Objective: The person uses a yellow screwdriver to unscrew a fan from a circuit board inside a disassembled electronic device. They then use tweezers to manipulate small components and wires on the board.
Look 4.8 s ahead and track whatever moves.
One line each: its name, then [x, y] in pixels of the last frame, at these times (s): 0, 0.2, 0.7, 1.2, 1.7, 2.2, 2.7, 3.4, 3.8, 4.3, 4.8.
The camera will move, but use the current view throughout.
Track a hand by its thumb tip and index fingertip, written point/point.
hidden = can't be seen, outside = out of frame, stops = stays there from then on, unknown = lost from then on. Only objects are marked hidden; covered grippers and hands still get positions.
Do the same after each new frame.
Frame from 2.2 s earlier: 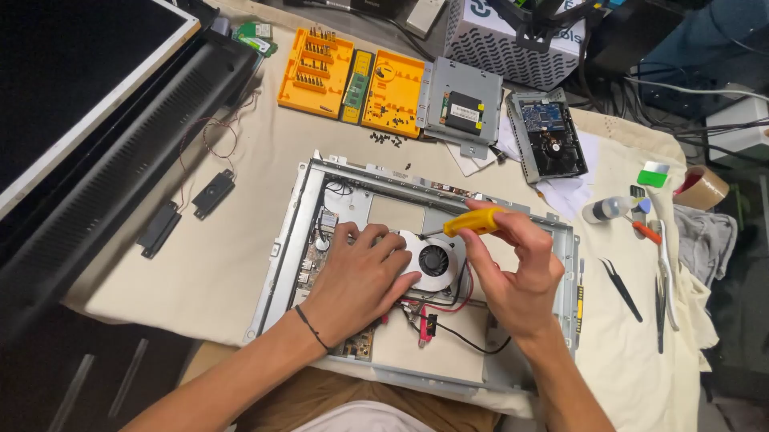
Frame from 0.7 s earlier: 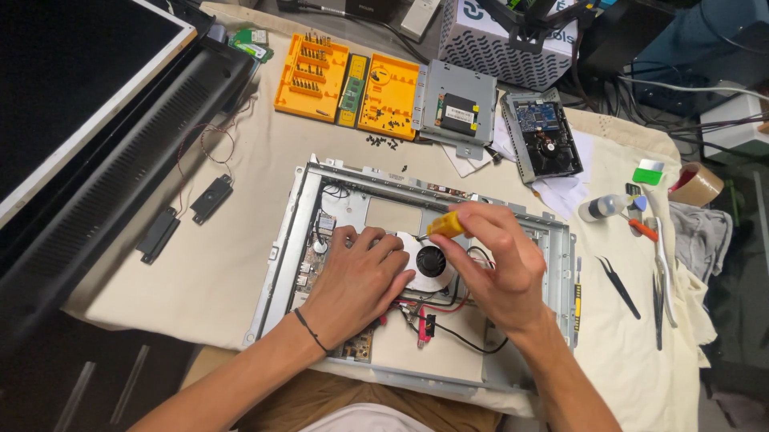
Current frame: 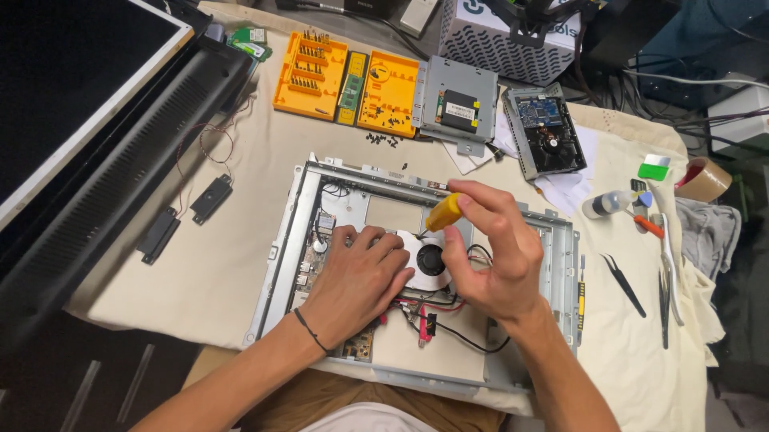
yellow screwdriver: [442, 215] [447, 215] [456, 224] [446, 217] [444, 224] [454, 222] [451, 224] [450, 223] [449, 221] [454, 221] [448, 220]
right hand: [449, 219]/[456, 202] [448, 219]/[468, 202] [448, 227]/[479, 213] [455, 225]/[463, 209] [450, 233]/[459, 214] [467, 228]/[478, 215] [460, 228]/[469, 214] [449, 230]/[467, 215] [454, 228]/[469, 213] [456, 226]/[469, 213] [449, 227]/[463, 207]

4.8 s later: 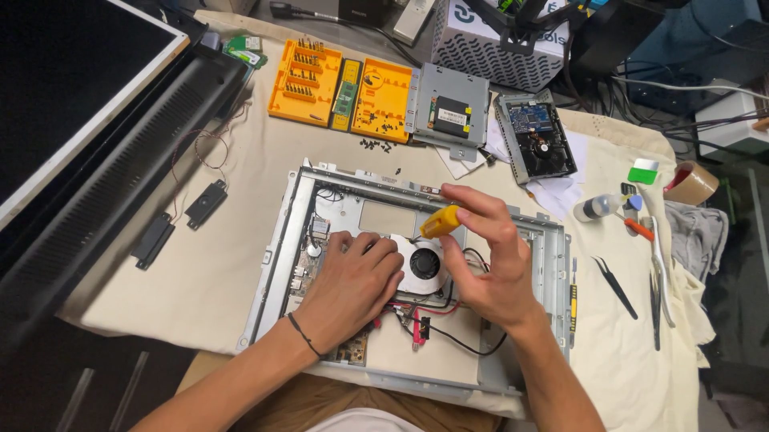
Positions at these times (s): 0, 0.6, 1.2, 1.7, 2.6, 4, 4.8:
yellow screwdriver: [437, 223] [445, 228] [439, 223] [442, 224] [432, 227] [433, 140] [431, 133]
right hand: [440, 230]/[452, 210] [442, 237]/[468, 221] [438, 231]/[452, 212] [439, 233]/[457, 220] [425, 239]/[441, 218] [431, 147]/[447, 118] [427, 142]/[442, 117]

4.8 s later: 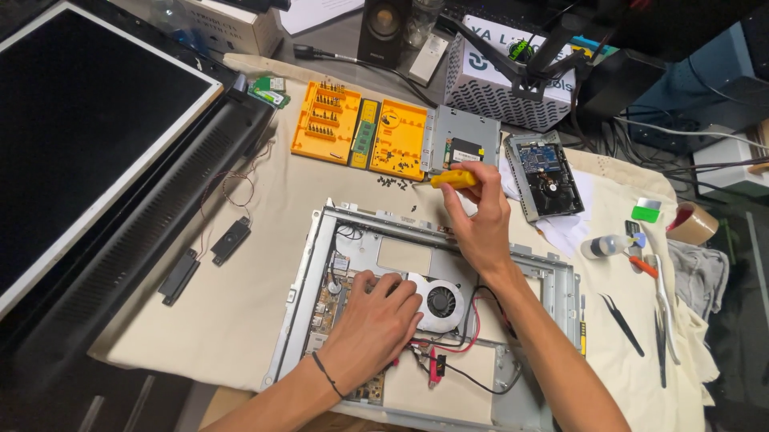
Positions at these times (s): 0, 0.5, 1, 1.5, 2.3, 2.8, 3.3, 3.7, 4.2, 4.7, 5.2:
yellow screwdriver: [449, 180] [448, 183] [501, 276] [504, 346] [515, 338] [517, 337] [509, 330] [505, 332] [500, 343] [500, 343] [494, 351]
left hand: [419, 313]/[409, 310] [420, 313]/[408, 312] [417, 292]/[402, 263] [415, 300]/[419, 292] [439, 328]/[433, 308] [366, 300]/[404, 289] [376, 306]/[409, 303] [385, 307]/[412, 314] [377, 312]/[411, 310] [393, 314]/[415, 306] [397, 313]/[411, 307]
right hand: [445, 188]/[461, 167] [445, 191]/[462, 170] [505, 286]/[552, 271] [504, 359]/[559, 360] [517, 348]/[560, 327] [516, 341]/[542, 321] [509, 334]/[534, 312] [500, 335]/[528, 315] [499, 353]/[529, 352] [491, 344]/[529, 349] [494, 355]/[513, 348]

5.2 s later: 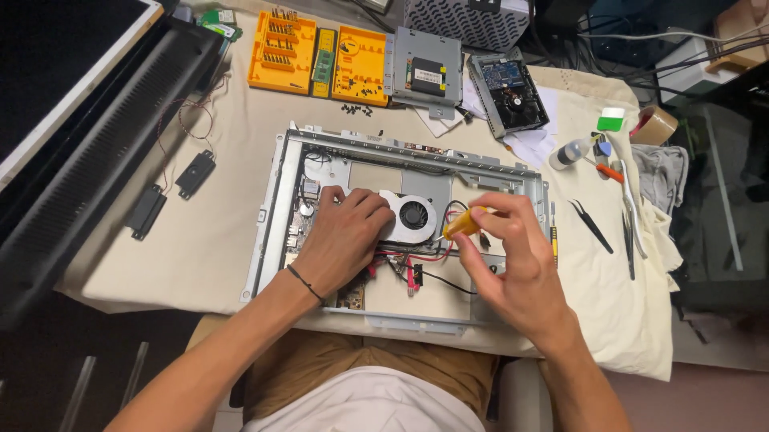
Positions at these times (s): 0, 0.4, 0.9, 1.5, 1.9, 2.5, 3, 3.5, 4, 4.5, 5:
yellow screwdriver: [460, 226] [462, 226] [467, 231] [462, 234] [467, 232] [467, 231] [468, 233] [469, 233] [473, 235] [462, 227] [462, 233]
left hand: [373, 228]/[386, 222] [375, 229]/[385, 224] [391, 229]/[387, 225] stops
right hand: [461, 232]/[476, 216] [457, 236]/[474, 225] [462, 232]/[479, 230] [474, 236]/[481, 235] [472, 236]/[485, 230] [476, 236]/[487, 229] [471, 241]/[491, 234] [474, 241]/[491, 237] [467, 239]/[498, 238] [469, 234]/[470, 208] [456, 235]/[457, 210]

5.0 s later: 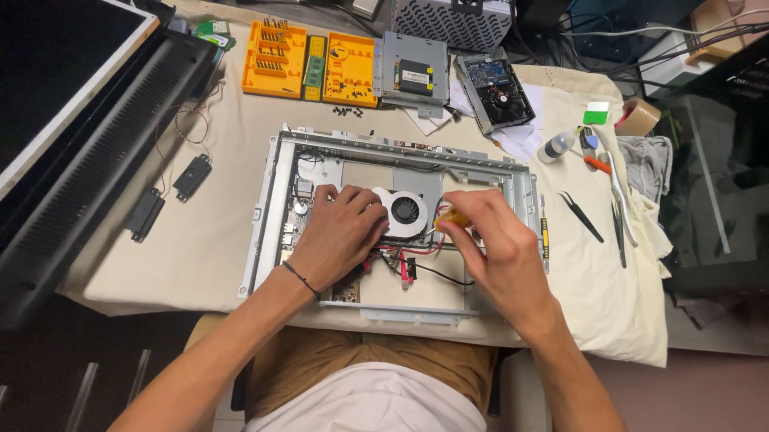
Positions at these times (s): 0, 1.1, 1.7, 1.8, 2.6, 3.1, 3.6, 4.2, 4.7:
right hand: [443, 223]/[442, 198] [438, 221]/[460, 182] [440, 220]/[450, 170] [440, 215]/[463, 168] [446, 229]/[450, 168] [433, 220]/[455, 178] [435, 222]/[450, 175] [439, 233]/[446, 172] [438, 233]/[451, 189]

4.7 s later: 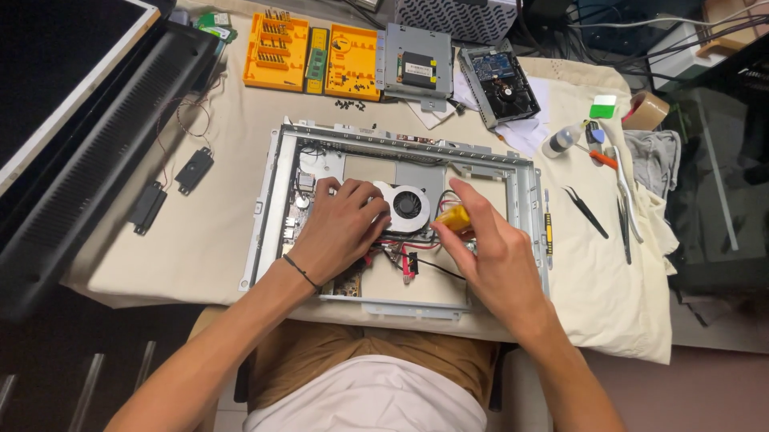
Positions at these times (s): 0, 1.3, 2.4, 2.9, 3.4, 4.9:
yellow screwdriver: [452, 220] [462, 211] [417, 241] [412, 248] [417, 235] [438, 244]
red and black cable: [435, 245] [435, 245] [435, 245] [388, 264] [387, 255] [462, 201]
left hand: [385, 219]/[381, 215] [385, 217]/[380, 215] [377, 248]/[379, 250] [380, 234]/[380, 237] [378, 225]/[376, 220] [385, 253]/[377, 247]
right hand: [440, 227]/[453, 183] [441, 218]/[468, 193] [421, 252]/[402, 232] [415, 262]/[400, 243] [419, 246]/[409, 228] [444, 251]/[435, 241]

